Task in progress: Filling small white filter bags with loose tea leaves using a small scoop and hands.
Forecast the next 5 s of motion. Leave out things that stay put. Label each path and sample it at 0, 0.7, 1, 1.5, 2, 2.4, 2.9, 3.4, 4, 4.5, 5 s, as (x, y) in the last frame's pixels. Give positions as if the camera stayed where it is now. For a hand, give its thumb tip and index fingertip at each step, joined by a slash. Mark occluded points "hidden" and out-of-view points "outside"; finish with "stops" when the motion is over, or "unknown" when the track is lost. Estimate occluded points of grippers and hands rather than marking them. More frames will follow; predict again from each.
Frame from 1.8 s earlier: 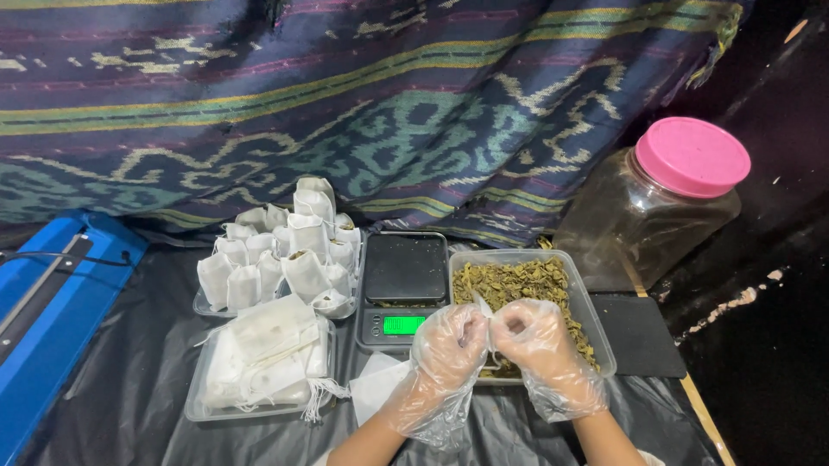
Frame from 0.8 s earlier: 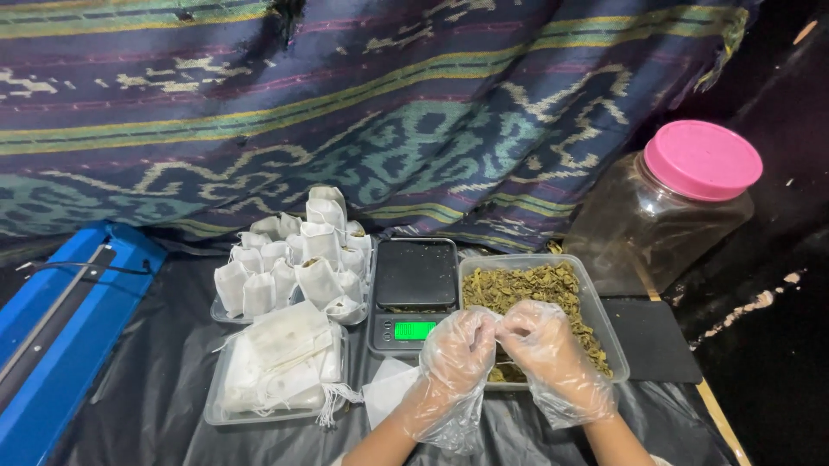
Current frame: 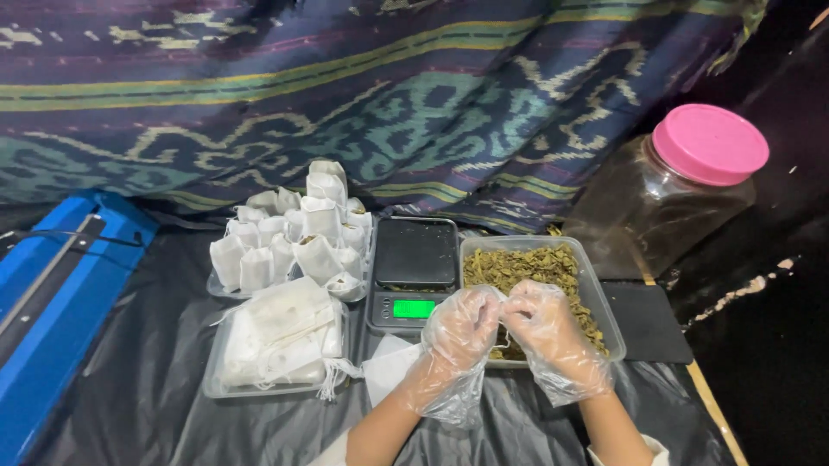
small white filter bag: (500, 311) (499, 307) (500, 307) (498, 303) (504, 297) (507, 295) stops
left hand: (490, 298)/(487, 304) (495, 299)/(483, 312) (495, 299)/(483, 314) (488, 298)/(486, 308) (529, 330)/(496, 258) (523, 288)/(503, 297) (524, 311)/(508, 280) (516, 298)/(498, 276) (509, 303)/(498, 282) (507, 301)/(503, 286) (511, 303)/(503, 288)
right hand: (503, 309)/(502, 319) (511, 310)/(503, 318) (512, 308)/(504, 313) (513, 306)/(498, 309) (512, 284)/(513, 302) (506, 298)/(517, 306) (517, 286)/(519, 278) (516, 303)/(511, 312) (497, 315)/(477, 298) (490, 315)/(482, 291) (493, 319)/(492, 305)

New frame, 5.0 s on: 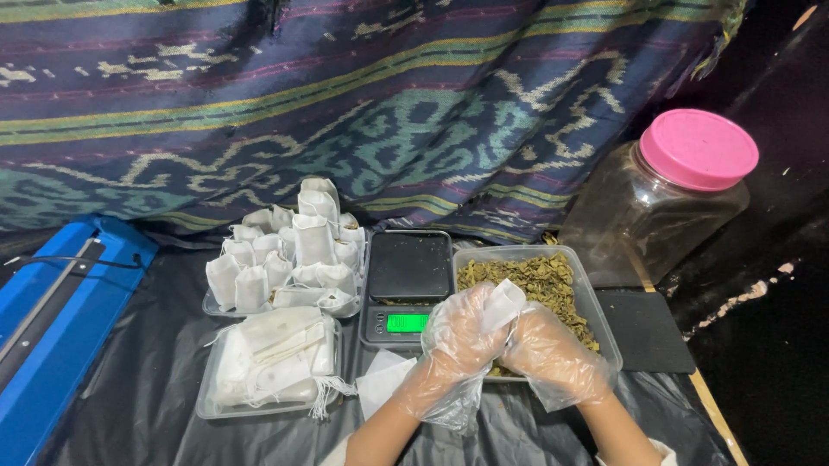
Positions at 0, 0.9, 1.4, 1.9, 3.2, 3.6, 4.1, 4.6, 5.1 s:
left hand: (505, 319)/(496, 304) (509, 322)/(496, 300) (516, 323)/(494, 297) (509, 326)/(494, 297) (502, 317)/(483, 288) (503, 317)/(486, 289) (504, 320)/(488, 293) (509, 329)/(497, 298) (515, 333)/(497, 303)
right hand: (487, 335)/(486, 320) (529, 290)/(534, 279) (528, 297)/(525, 276) (525, 289)/(528, 283) (478, 359)/(490, 355) (469, 375)/(494, 364) (496, 347)/(499, 342) (526, 298)/(538, 282) (536, 302)/(519, 289)

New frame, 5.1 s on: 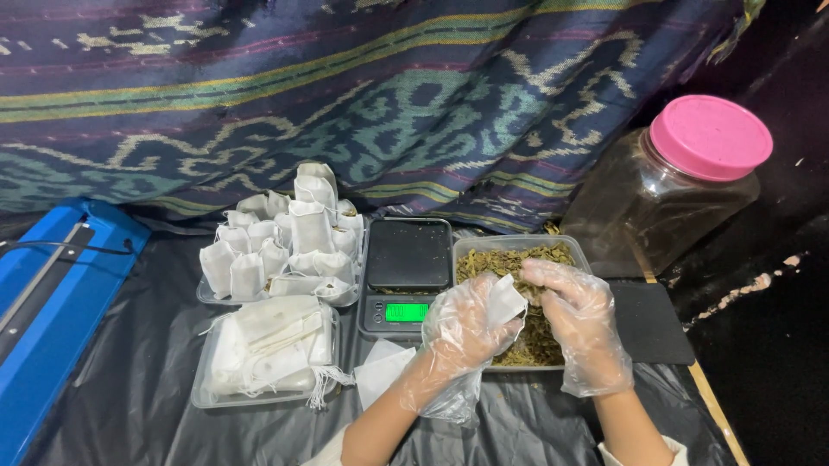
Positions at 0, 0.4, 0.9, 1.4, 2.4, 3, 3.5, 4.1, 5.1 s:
right hand: (540, 292)/(524, 278) (531, 288)/(525, 275) (520, 308)/(509, 299) (490, 353)/(489, 344) (521, 294)/(526, 272) (525, 296)/(524, 272) (537, 295)/(519, 276) (514, 295)/(518, 290) (521, 303)/(508, 310)

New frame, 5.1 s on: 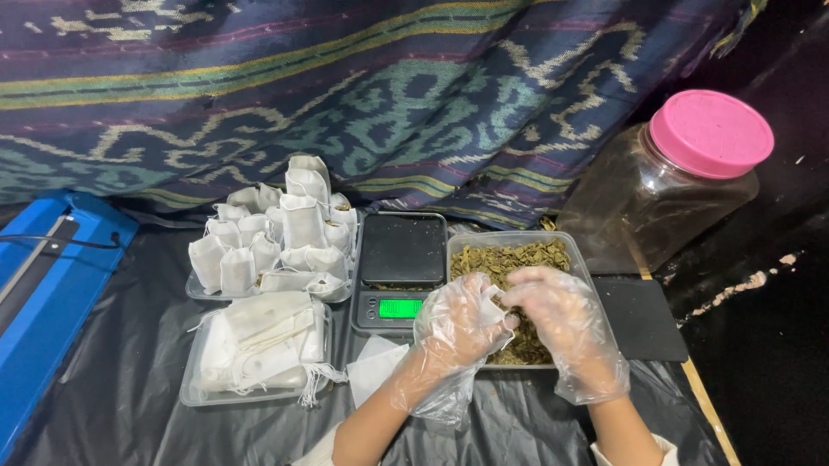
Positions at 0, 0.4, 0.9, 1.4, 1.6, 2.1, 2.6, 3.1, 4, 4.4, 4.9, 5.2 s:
small white filter bag: (492, 307) (494, 309) (494, 306) (504, 294) (499, 299) (502, 306) (505, 297) (502, 298) (501, 290) stops
left hand: (517, 322)/(486, 299) (514, 316)/(489, 300) (509, 320)/(487, 296) (520, 324)/(496, 283) (511, 322)/(498, 291) (501, 322)/(496, 297) (504, 324)/(495, 291) (506, 323)/(499, 288) (502, 310)/(486, 293) (506, 308)/(486, 297) stops
right hand: (519, 300)/(506, 307) (512, 290)/(505, 284) (496, 315)/(494, 302) (522, 288)/(518, 291) (517, 301)/(509, 307) (516, 318)/(500, 309) (506, 303)/(506, 303) (516, 297)/(506, 293) (526, 321)/(529, 318) (523, 323)/(532, 335) (503, 340)/(522, 352) (479, 351)/(478, 356)

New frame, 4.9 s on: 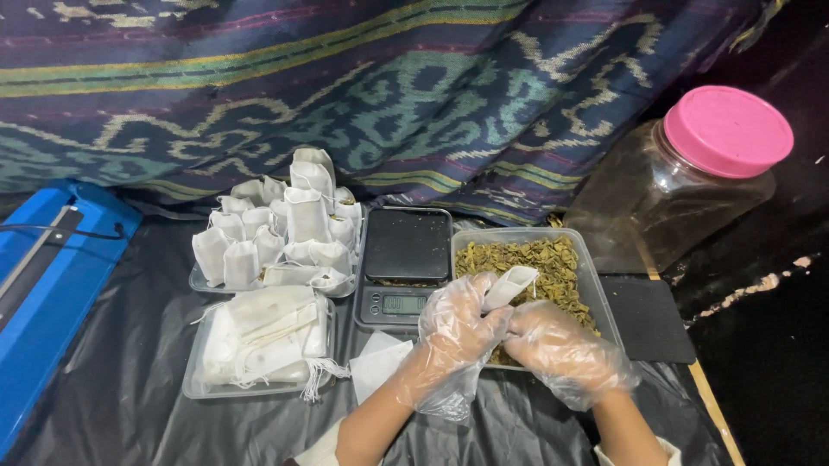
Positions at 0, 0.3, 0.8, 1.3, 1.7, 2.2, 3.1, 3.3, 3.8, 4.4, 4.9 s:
left hand: (506, 309)/(491, 296) (506, 309)/(492, 297) (510, 317)/(507, 291) (510, 313)/(501, 291) (506, 321)/(503, 298) (508, 315)/(505, 297) (504, 314)/(495, 290) (506, 316)/(496, 293) (504, 310)/(495, 290) (506, 309)/(494, 285) (498, 306)/(492, 302)
right hand: (507, 337)/(526, 349) (482, 348)/(481, 352) (502, 359)/(506, 364) (522, 301)/(525, 294) (533, 281)/(544, 272) (540, 291)/(525, 272) (542, 286)/(528, 268) (532, 283)/(527, 277) (575, 266)/(568, 264) (539, 278)/(548, 257) (533, 283)/(542, 273)

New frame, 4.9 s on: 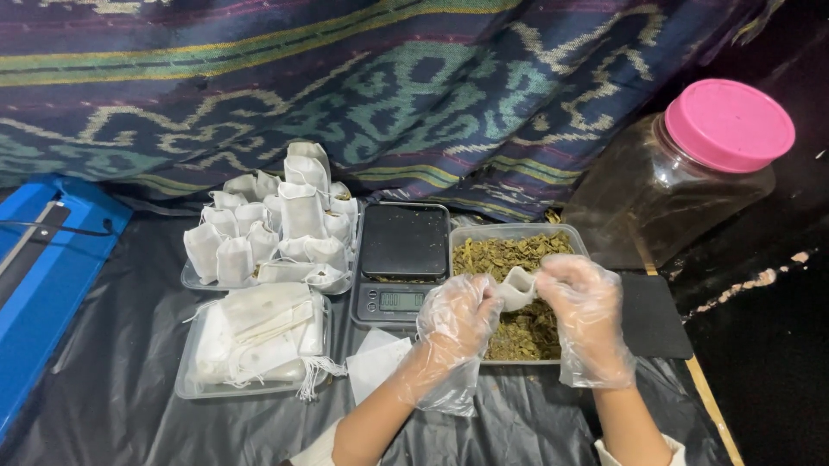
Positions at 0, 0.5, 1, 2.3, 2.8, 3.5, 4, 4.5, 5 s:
small white filter bag: (516, 290) (519, 291) (526, 309) (514, 317) (506, 305) stops
left hand: (496, 302)/(490, 298) (507, 312)/(496, 288) (532, 360)/(528, 302) (527, 345)/(528, 289) (514, 331)/(517, 304) (523, 338)/(505, 305) (522, 333)/(510, 300) (528, 346)/(519, 302) (526, 342)/(512, 301)
right hand: (532, 279)/(541, 268) (544, 275)/(551, 275) (537, 271)/(550, 294) (522, 286)/(540, 308) (544, 274)/(547, 263) (535, 299)/(512, 277) (544, 307)/(524, 287) (520, 309)/(514, 297) (523, 305)/(516, 292)

